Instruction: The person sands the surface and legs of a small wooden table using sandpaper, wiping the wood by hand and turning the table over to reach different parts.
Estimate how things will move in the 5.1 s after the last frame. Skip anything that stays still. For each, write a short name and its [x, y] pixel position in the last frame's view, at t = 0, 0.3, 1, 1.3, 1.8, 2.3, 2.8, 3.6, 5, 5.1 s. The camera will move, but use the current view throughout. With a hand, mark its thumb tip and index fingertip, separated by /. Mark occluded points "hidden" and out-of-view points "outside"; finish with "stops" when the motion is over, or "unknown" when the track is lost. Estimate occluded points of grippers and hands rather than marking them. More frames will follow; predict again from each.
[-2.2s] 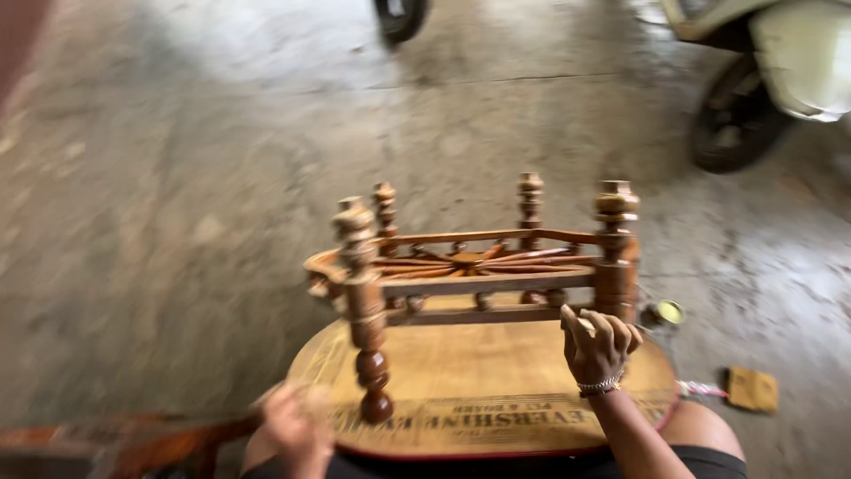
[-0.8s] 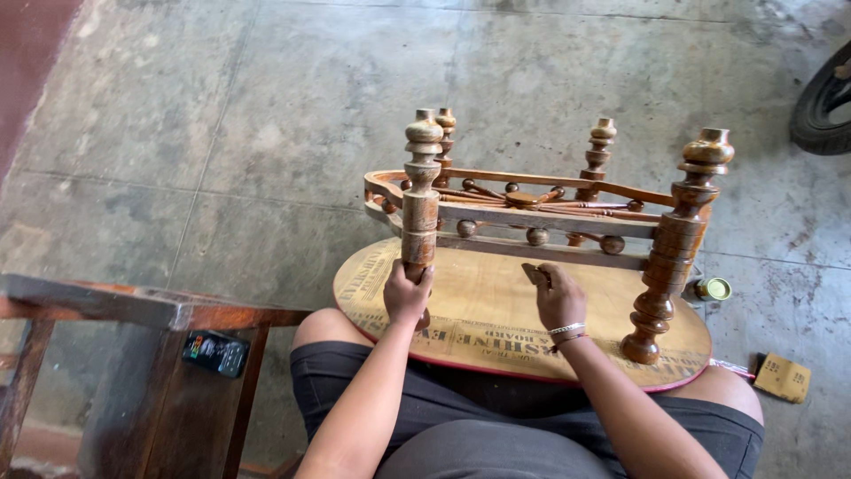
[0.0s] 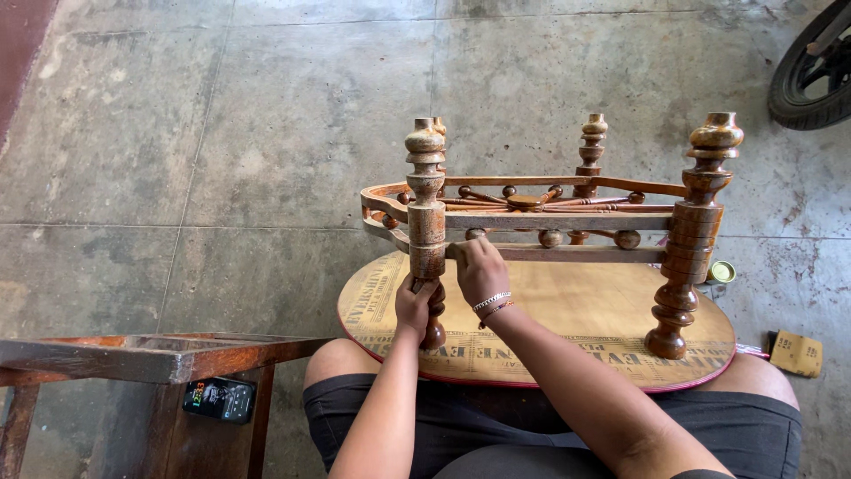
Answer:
small folded piece of sandpaper: [453, 250] [453, 241] [452, 243] [444, 253] [445, 259] [477, 254] [510, 258] [452, 250] [587, 254] [542, 255]
right hand: [458, 246]/[466, 251] [454, 241]/[461, 248] [454, 241]/[458, 246] [444, 259]/[450, 262] [445, 266]/[451, 265] [474, 256]/[477, 263] [504, 251]/[509, 264] [458, 252]/[460, 259] [587, 249]/[586, 252] [547, 248]/[549, 258]

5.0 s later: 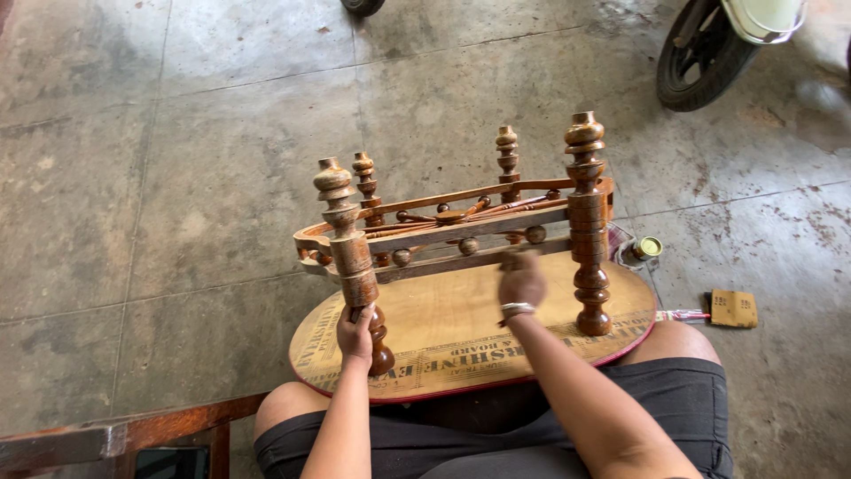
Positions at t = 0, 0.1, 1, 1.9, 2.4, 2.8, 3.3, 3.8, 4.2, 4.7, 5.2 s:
small folded piece of sandpaper: [513, 259] [473, 268] [552, 247] [480, 265] [394, 288] [488, 264] [558, 253] [483, 269] [398, 281] [468, 266] [558, 253]
right hand: [512, 255]/[512, 258] [476, 261]/[479, 270] [564, 240]/[543, 245] [485, 257]/[475, 283] [387, 284]/[389, 303] [490, 257]/[481, 276] [559, 246]/[542, 263] [477, 266]/[469, 286] [392, 279]/[395, 298] [462, 262]/[459, 284] [557, 246]/[544, 266]

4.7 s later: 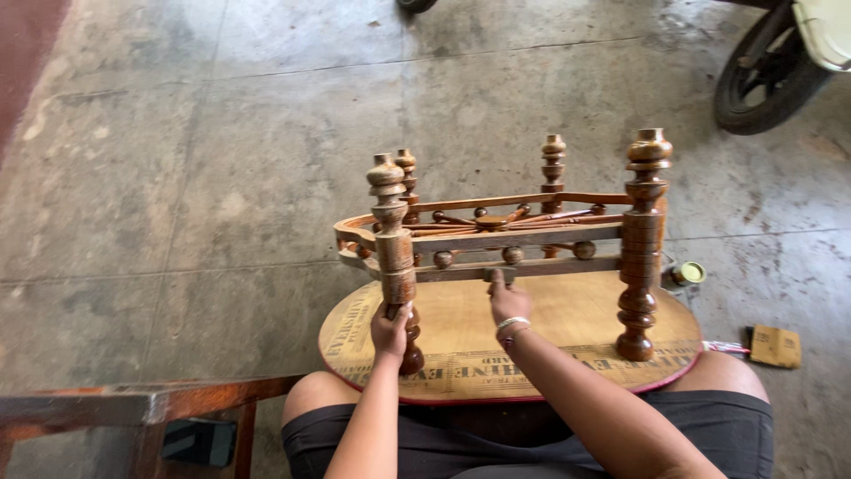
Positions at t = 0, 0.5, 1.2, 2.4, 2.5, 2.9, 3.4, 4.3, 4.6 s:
small folded piece of sandpaper: [500, 275] [596, 272] [487, 286] [503, 358] [502, 360] [504, 357] [509, 361] [502, 340] [449, 327]
left hand: [407, 304]/[406, 302] [404, 303]/[402, 299] [404, 303]/[401, 301] [513, 371]/[501, 352] [509, 372]/[498, 352] [497, 353]/[494, 348] [504, 357]/[504, 349] [506, 361]/[510, 360] [410, 306]/[389, 303]
right hand: [495, 271]/[489, 292] [596, 265]/[580, 283] [479, 283]/[471, 305] [500, 388]/[513, 359] [500, 385]/[514, 356] [516, 351]/[512, 342] [517, 359]/[519, 341] [510, 331]/[499, 325] [455, 307]/[451, 308]

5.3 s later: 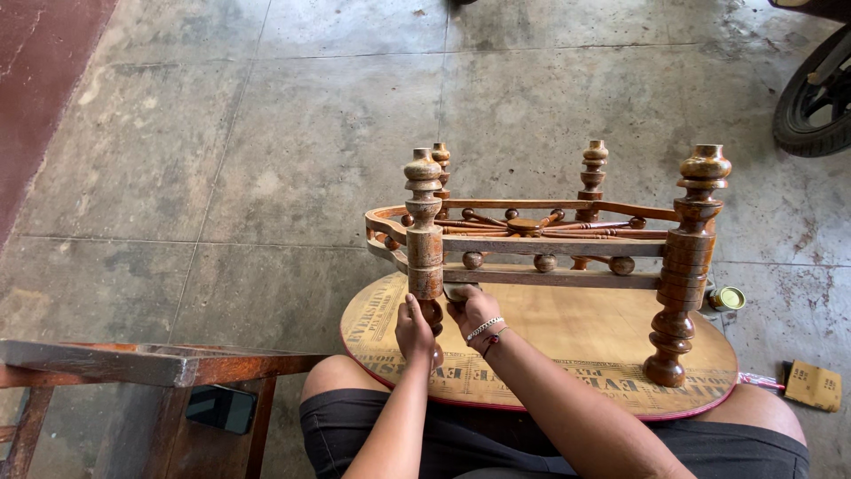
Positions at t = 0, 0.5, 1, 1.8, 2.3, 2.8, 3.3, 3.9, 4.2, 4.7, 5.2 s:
small folded piece of sandpaper: [456, 291] [453, 289] [457, 285] [482, 290] [493, 285] hidden hidden [548, 286] [546, 292] [554, 290] [544, 291]
left hand: [409, 294]/[423, 306] [408, 294]/[426, 308] [409, 295]/[423, 307] [410, 296]/[421, 307] [409, 297]/[419, 309] [405, 298]/[415, 306] [402, 295]/[412, 299] [400, 295]/[409, 297] [404, 299]/[384, 303] [548, 296]/[550, 295] [509, 237]/[475, 215]
right hand: [460, 286]/[457, 288] [452, 287]/[450, 287] [470, 282]/[466, 280] [550, 272]/[496, 294] [558, 275]/[489, 280] [605, 283]/[541, 263] [655, 285]/[586, 256] [566, 281]/[548, 278] [560, 293]/[555, 289] [561, 297]/[556, 292] [566, 284]/[545, 272]

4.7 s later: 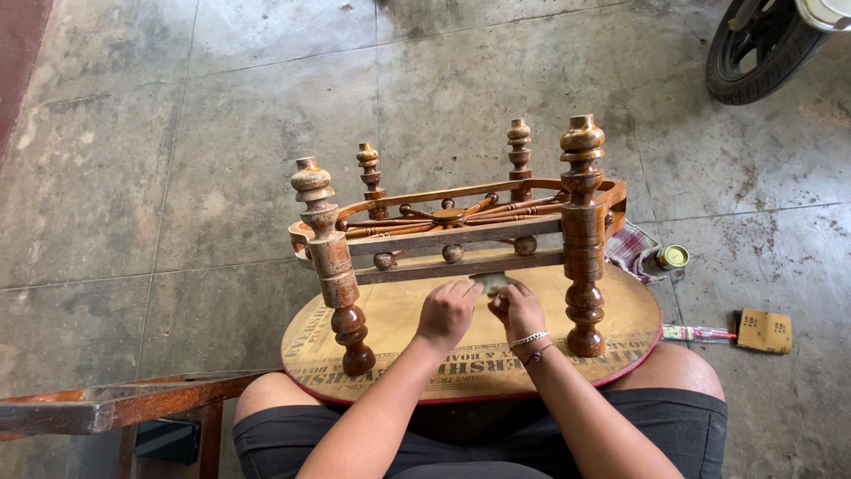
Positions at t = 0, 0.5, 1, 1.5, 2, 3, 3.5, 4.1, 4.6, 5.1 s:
small folded piece of sandpaper: [489, 282] [481, 284] [459, 280] hidden hidden hidden hidden hidden [484, 282] [529, 274]
left hand: [477, 290]/[480, 288] [431, 237]/[401, 218] [428, 242]/[397, 242] stops
right hand: [501, 287]/[498, 283] [500, 274]/[481, 265] [492, 253]/[475, 251] [571, 250]/[539, 239] [574, 255]/[550, 247] [550, 261]/[538, 252] [558, 253]/[541, 250] [542, 259]/[512, 252] [497, 262]/[475, 260] [533, 254]/[519, 256]

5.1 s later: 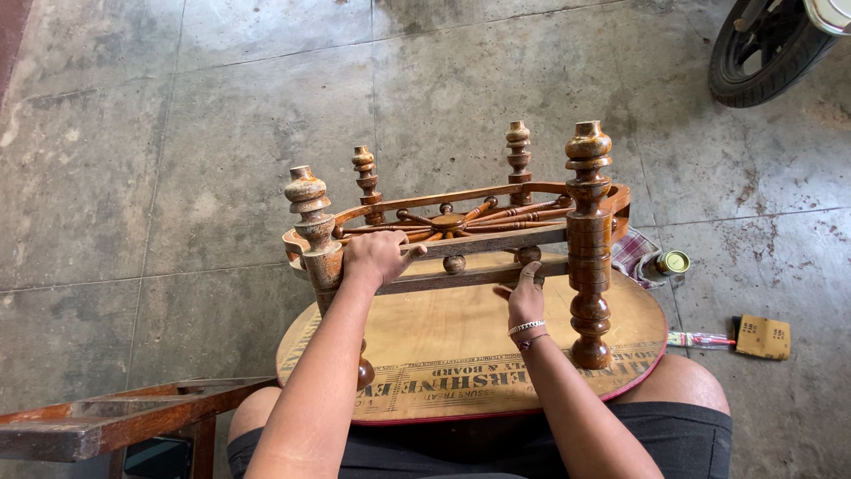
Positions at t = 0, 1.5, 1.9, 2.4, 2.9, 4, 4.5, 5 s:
small oval wooden table: [464, 282] [464, 282] [466, 284] [465, 284] [466, 280] [464, 284] [454, 283] [447, 276]
small folded piece of sandpaper: [532, 281] [499, 289] [498, 290] [535, 286] [516, 283] [491, 290] [446, 292] [546, 271]
right hand: [536, 261]/[521, 262] [499, 290]/[499, 314] [501, 296]/[501, 313] [535, 282]/[524, 284] [514, 291]/[504, 295] [483, 290]/[477, 306] [450, 294]/[440, 300] [553, 265]/[545, 266]

